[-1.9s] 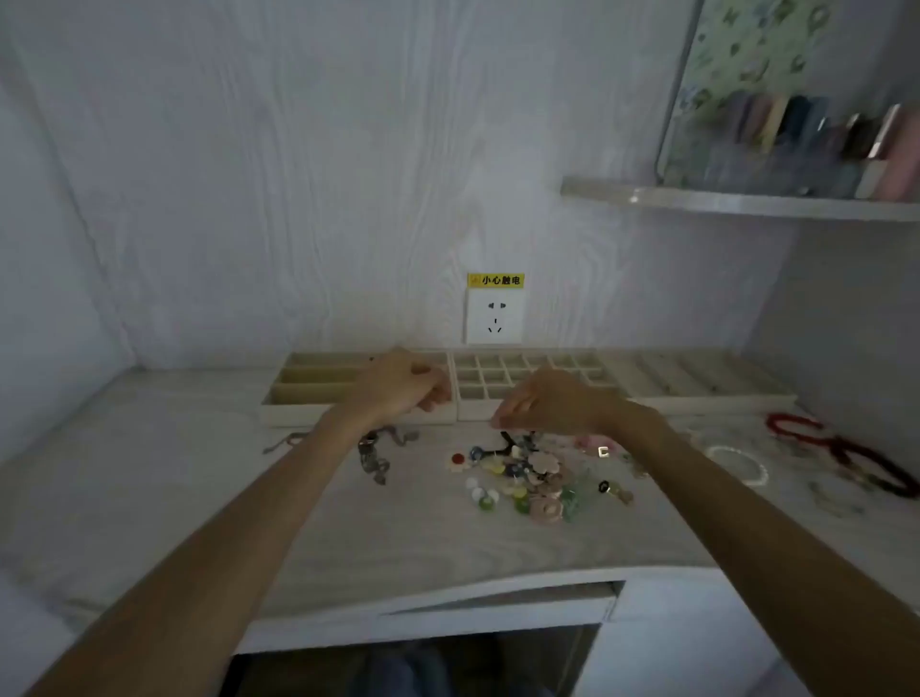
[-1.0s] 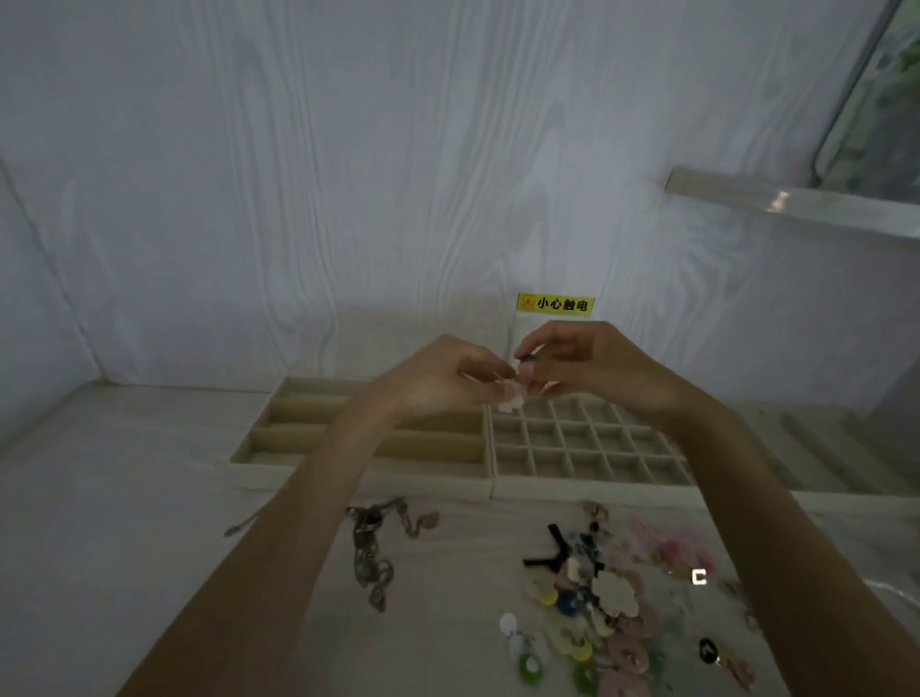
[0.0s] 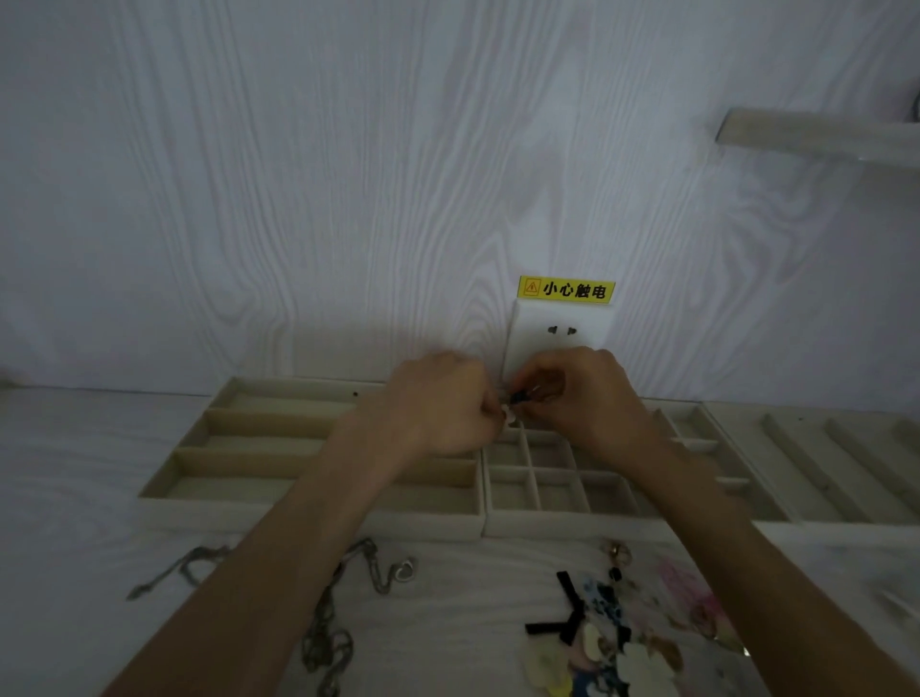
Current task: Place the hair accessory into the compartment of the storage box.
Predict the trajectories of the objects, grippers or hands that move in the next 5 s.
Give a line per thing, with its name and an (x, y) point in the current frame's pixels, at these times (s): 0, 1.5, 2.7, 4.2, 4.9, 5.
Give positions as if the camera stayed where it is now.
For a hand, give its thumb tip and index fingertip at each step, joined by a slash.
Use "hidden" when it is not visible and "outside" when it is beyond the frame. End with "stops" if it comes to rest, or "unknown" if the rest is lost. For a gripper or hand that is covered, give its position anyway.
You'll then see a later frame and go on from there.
white flower accessory with red center and blue top: hidden hidden (546, 481) (523, 371) (502, 408) (504, 409)
left hand: (501, 410)/(506, 417) outside/(714, 626) (515, 498)/(541, 441) (517, 359)/(528, 350) (491, 391)/(501, 369) (493, 391)/(500, 381)
right hand: (517, 415)/(510, 397) outside/(643, 655) (560, 463)/(546, 451) (507, 398)/(513, 375) (523, 395)/(527, 376) (520, 399)/(534, 382)

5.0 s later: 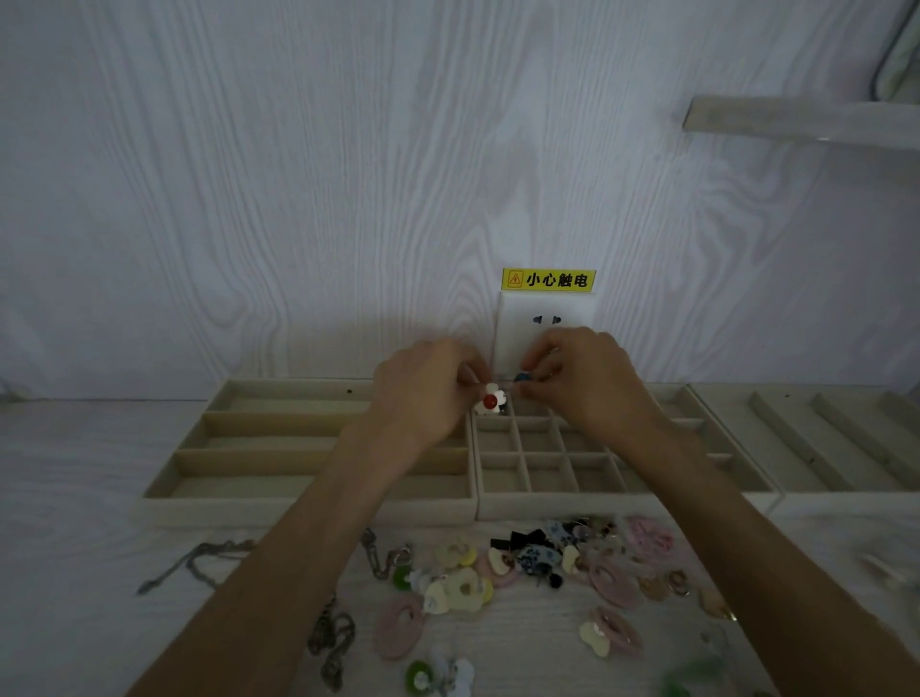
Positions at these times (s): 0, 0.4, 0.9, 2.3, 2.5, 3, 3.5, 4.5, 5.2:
left hand: (483, 381)/(490, 372) (483, 388)/(488, 390) (456, 394)/(469, 375) (468, 423)/(452, 425) (464, 505)/(454, 490) (481, 423)/(489, 385) (480, 391)/(497, 372) (470, 393)/(497, 386) (465, 597)/(506, 585)
right hand: (510, 388)/(522, 371) (502, 387)/(495, 370) (490, 397)/(471, 382) (586, 431)/(561, 418) (583, 509)/(554, 473) (567, 432)/(534, 402) (536, 408)/(486, 380) (545, 388)/(502, 383) outside/(603, 634)

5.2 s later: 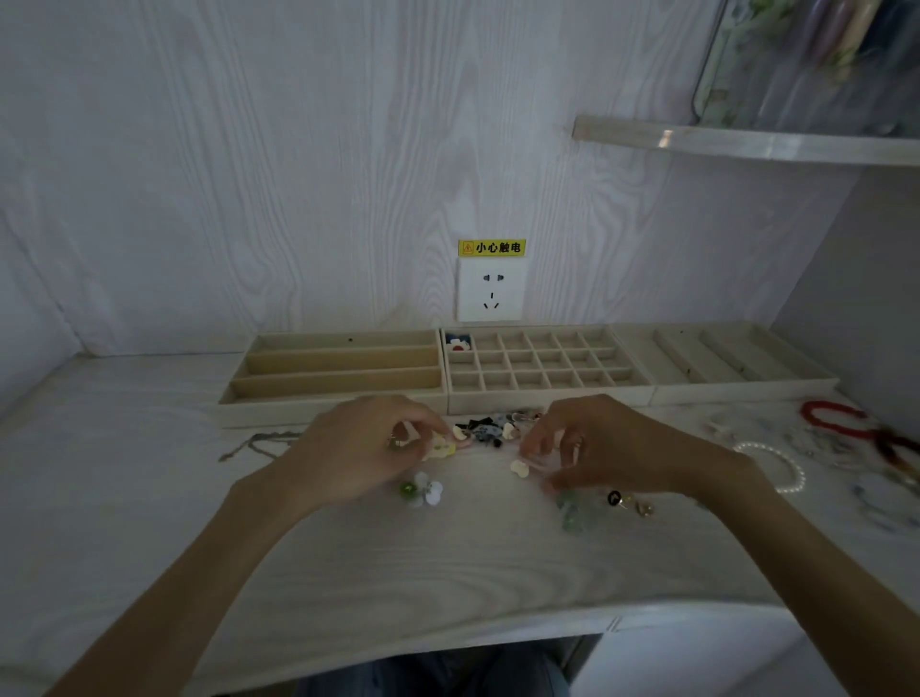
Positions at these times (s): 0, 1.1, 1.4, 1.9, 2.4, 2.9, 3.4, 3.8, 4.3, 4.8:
pink hoop accessory with cream heart: (528, 466) (469, 391) (473, 324) (490, 327) (489, 341) stops
pink hoop accessory with cream heart: (528, 440) (528, 440) (528, 440) (528, 440) (528, 440) (528, 440) (528, 440) (531, 439) (523, 410) (498, 367)
left hand: (434, 439)/(459, 432) (476, 383)/(473, 377) (475, 316)/(478, 306) (495, 327)/(482, 322) (494, 334)/(488, 331) (472, 338)/(482, 340) (478, 343)/(498, 336) (538, 445)/(549, 431) (539, 404)/(525, 410) (498, 353)/(504, 368)
right hand: (538, 489)/(520, 459) (469, 392)/(454, 360) (475, 326)/(472, 309) (496, 322)/(501, 320) (485, 336)/(493, 332) (488, 333)/(493, 329) (516, 332)/(514, 332) (640, 526)/(622, 481) (551, 448)/(549, 441) (506, 406)/(508, 357)

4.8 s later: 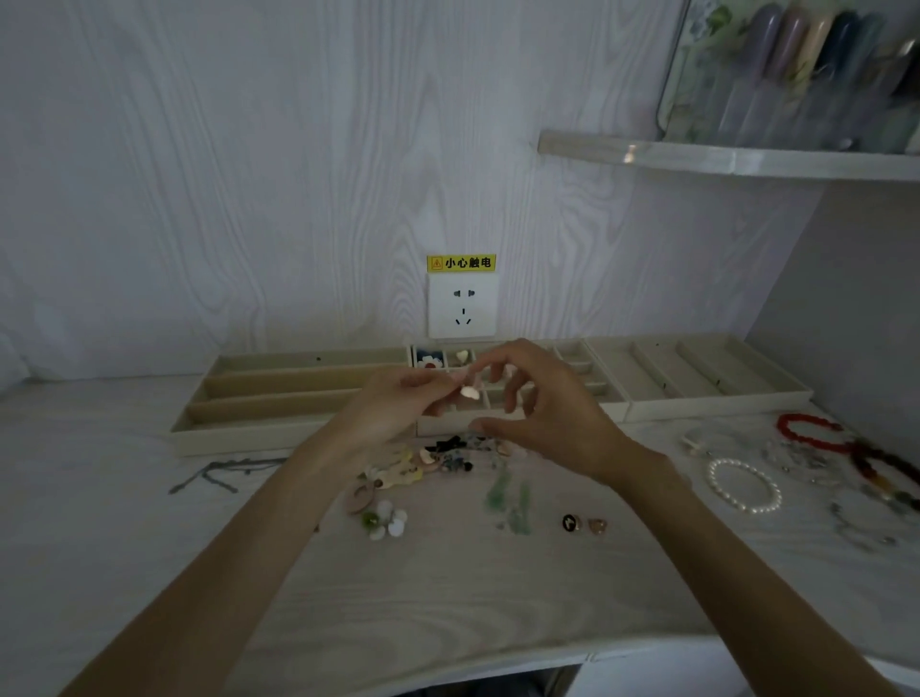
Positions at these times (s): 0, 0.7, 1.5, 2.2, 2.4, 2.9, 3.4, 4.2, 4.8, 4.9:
pink hoop accessory with cream heart: (466, 387) (449, 328) (457, 346) (463, 355) stops
left hand: (464, 372)/(472, 387) (441, 320)/(446, 323) (459, 336)/(441, 366) (464, 358)/(468, 359) (463, 355)/(468, 338) (463, 358)/(456, 351) (446, 345)/(463, 326) (451, 342)/(458, 334) (449, 345)/(460, 335) (451, 348)/(465, 337)
right hand: (473, 427)/(473, 377) (459, 342)/(464, 325) (470, 339)/(473, 331) (468, 361)/(468, 345) (473, 359)/(470, 347) (460, 357)/(463, 350) (468, 353)/(464, 347) (468, 350)/(469, 346) (480, 349)/(467, 342) (489, 347)/(464, 338)

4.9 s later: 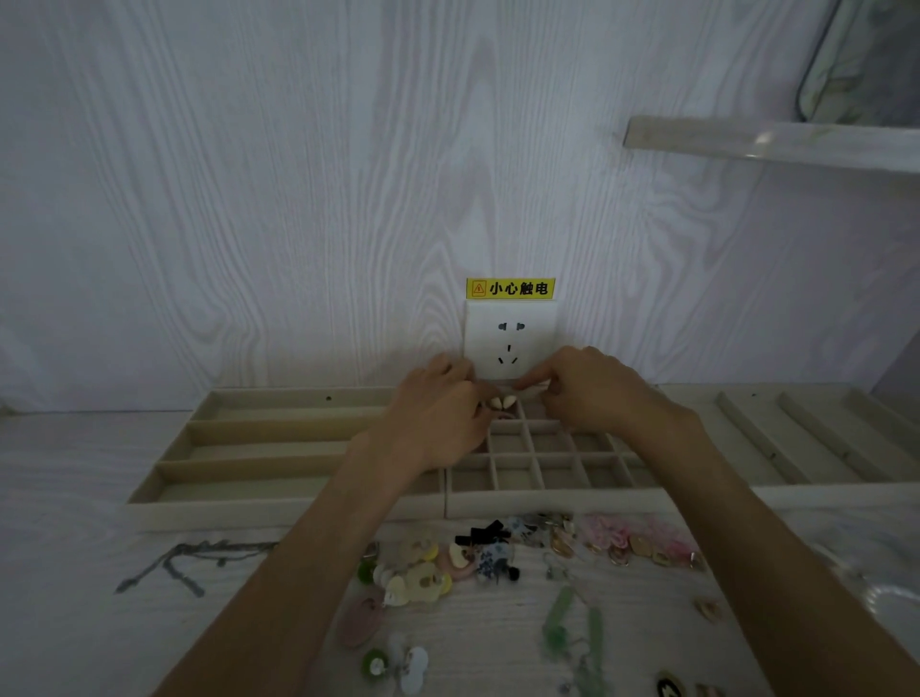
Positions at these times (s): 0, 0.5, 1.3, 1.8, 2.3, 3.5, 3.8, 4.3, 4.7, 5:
pink hoop accessory with cream heart: (459, 560) (459, 560) (459, 560) (459, 560) (459, 560) (469, 551) (465, 505) (516, 417) (518, 487) (492, 529)
black ribbon bow accessory: (489, 536) (489, 536) (489, 536) (489, 536) (489, 536) (489, 536) (492, 539) (506, 443) (491, 533) (458, 597)
left hand: (491, 395)/(509, 378) (490, 394)/(510, 378) (488, 393)/(509, 377) (485, 394)/(510, 398) (475, 384)/(495, 372) (400, 577)/(464, 563) (417, 541)/(452, 481) (510, 427)/(527, 401) (512, 502)/(526, 466) (479, 539)/(493, 539)
right hand: (540, 395)/(507, 380) (539, 393)/(502, 382) (542, 386)/(511, 382) (551, 397)/(510, 385) (547, 389)/(521, 379) (458, 569)/(449, 552) (472, 520)/(459, 504) (518, 390)/(506, 380) (525, 467)/(507, 453) (512, 528)/(497, 517)

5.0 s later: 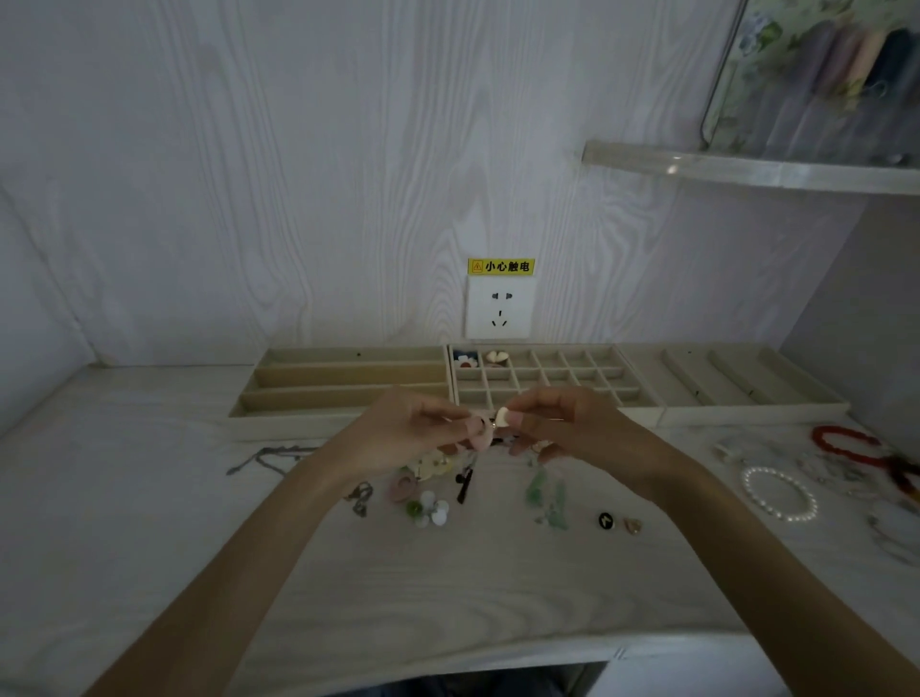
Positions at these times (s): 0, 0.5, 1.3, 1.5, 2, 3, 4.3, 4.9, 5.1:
pink hoop accessory with cream heart: (490, 428) (507, 426) (529, 425) (516, 408) (483, 335) (501, 376) stops
pink hoop accessory with cream heart: (402, 490) (402, 490) (402, 490) (402, 490) (402, 490) (402, 490) (402, 490) (415, 457) (433, 417)
black ribbon bow accessory: (467, 471) (436, 413) (445, 510) stops
left hand: (483, 420)/(492, 425) (432, 397)/(444, 417) (449, 479)/(453, 469) (477, 422)/(487, 401) (478, 332)/(484, 339) (509, 375)/(497, 362) (375, 485)/(412, 472) (417, 446)/(430, 446) (429, 407)/(435, 420)
right hand: (504, 415)/(494, 413) (519, 411)/(505, 413) (536, 409)/(519, 412) (520, 393)/(505, 400) (490, 320)/(485, 320) (498, 376)/(498, 364) (444, 451)/(423, 445) (431, 443)/(433, 451) (446, 412)/(435, 413)

